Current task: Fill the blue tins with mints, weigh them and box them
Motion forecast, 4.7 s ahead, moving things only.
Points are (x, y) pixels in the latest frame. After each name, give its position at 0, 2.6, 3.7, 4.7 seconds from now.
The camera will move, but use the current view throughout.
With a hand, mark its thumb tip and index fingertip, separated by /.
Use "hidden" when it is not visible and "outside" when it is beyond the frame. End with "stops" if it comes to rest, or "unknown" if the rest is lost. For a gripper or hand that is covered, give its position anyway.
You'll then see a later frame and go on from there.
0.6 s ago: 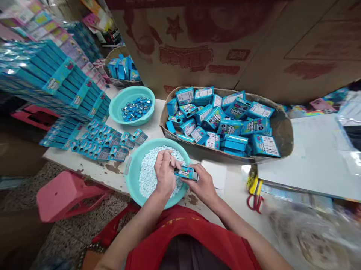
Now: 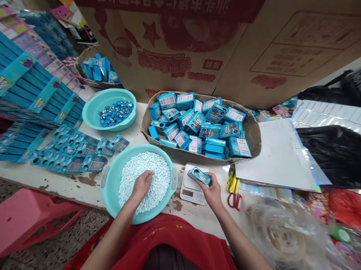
blue mint tin: (200, 177) (211, 197) (146, 191) (148, 182)
left hand: (151, 175)/(154, 176) (150, 181)/(141, 177) (126, 172)/(127, 177) (128, 166)/(134, 168)
right hand: (198, 179)/(204, 175) (211, 196)/(217, 188) (144, 196)/(143, 185) (145, 188)/(145, 179)

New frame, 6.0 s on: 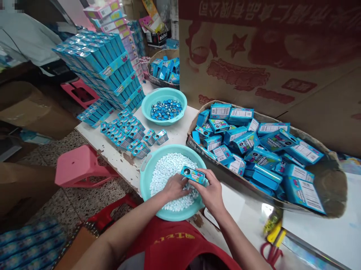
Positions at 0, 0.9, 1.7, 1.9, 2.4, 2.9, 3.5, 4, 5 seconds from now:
blue mint tin: (193, 176) (185, 183) (188, 185) (189, 182) (196, 184) (206, 189) (235, 202) stops
blue mint tin: hidden hidden hidden hidden hidden hidden hidden (302, 165) (180, 186)
left hand: (189, 186)/(189, 180) (173, 157)/(173, 162) (178, 157)/(179, 166) (179, 156)/(179, 165) (179, 162)/(179, 163) (175, 171)/(176, 168) (189, 183)/(187, 178) (169, 163)/(175, 168) (171, 162)/(172, 166)
right hand: (193, 180)/(197, 171) (182, 185)/(184, 177) (184, 187)/(185, 178) (184, 186)/(188, 177) (192, 189)/(197, 178) (205, 196)/(210, 185) (260, 184)/(272, 179) (293, 166)/(306, 161) (187, 177)/(188, 172)

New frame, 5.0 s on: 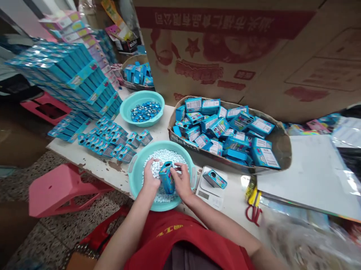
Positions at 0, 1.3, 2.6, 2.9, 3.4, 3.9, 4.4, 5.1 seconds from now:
blue mint tin: (167, 177) (173, 172) (182, 163) (177, 165) (170, 173) stops
left hand: (156, 158)/(157, 161) (161, 153)/(161, 157) (183, 176)/(181, 170) (172, 176)/(171, 175) (154, 155)/(154, 159) (159, 155)/(158, 158) (156, 153)/(157, 158) (146, 152)/(148, 155)
right hand: (172, 168)/(173, 164) (169, 176)/(172, 168) (180, 166)/(184, 158) (174, 168)/(177, 161) (165, 178)/(169, 169) (167, 179)/(170, 170) (167, 176)/(170, 167) (169, 177)/(173, 169)

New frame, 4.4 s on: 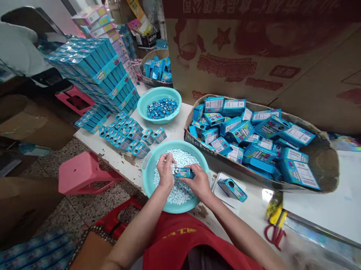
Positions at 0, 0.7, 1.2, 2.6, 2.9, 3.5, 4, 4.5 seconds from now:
blue mint tin: (183, 173) (186, 175) (192, 182) (275, 219) (272, 217) (268, 217) (270, 218) (268, 214)
left hand: (172, 152)/(171, 157) (162, 150)/(163, 153) (174, 166)/(172, 167) (194, 160)/(189, 161) (186, 169)/(182, 170) (222, 178)/(217, 179) (221, 167)/(219, 172) (210, 166)/(211, 165)
right hand: (180, 176)/(183, 168) (183, 179)/(188, 170) (191, 187)/(196, 177) (281, 221)/(288, 219) (277, 219)/(284, 217) (273, 218)/(279, 216) (276, 219)/(283, 219) (274, 215)/(280, 214)

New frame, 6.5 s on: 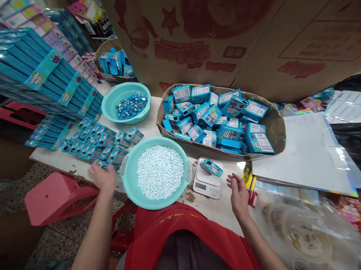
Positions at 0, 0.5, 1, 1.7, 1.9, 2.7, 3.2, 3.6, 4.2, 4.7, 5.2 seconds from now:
blue mint tin: (211, 168) (208, 166) (174, 177) (176, 175) (185, 176) (214, 172) (214, 172) (215, 172) (183, 169) (181, 170) (105, 189)
left hand: (117, 163)/(106, 158) (162, 167)/(162, 171) (153, 160)/(157, 161) (157, 150)/(160, 154) (158, 154)/(159, 155) (162, 180)/(162, 175) (161, 178)/(162, 174) (161, 177)/(161, 174) (164, 154)/(174, 161) (172, 181)/(170, 160) (107, 188)/(99, 186)
right hand: (230, 178)/(230, 173) (206, 172)/(211, 165) (171, 181)/(173, 173) (174, 180)/(177, 171) (186, 181)/(188, 172) (234, 180)/(233, 175) (233, 180)/(230, 177) (215, 177)/(221, 170) (183, 174)/(184, 166) (180, 178)/(184, 168) (184, 172)/(189, 165)

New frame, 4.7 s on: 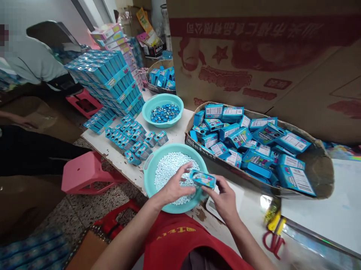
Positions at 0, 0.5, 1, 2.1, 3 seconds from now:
blue mint tin: (202, 179) (130, 175) (137, 165) stops
teal basin of white mints: (175, 178) (176, 178) (181, 181) (197, 190) (197, 190)
left hand: (193, 187)/(194, 166) (132, 175)/(126, 172) (161, 173)/(159, 165) (203, 185)/(208, 179) (216, 199)/(214, 187)
right hand: (202, 186)/(206, 178) (203, 183)/(208, 178) (205, 194)/(208, 196) (222, 188)/(230, 180) (262, 133)/(272, 137)

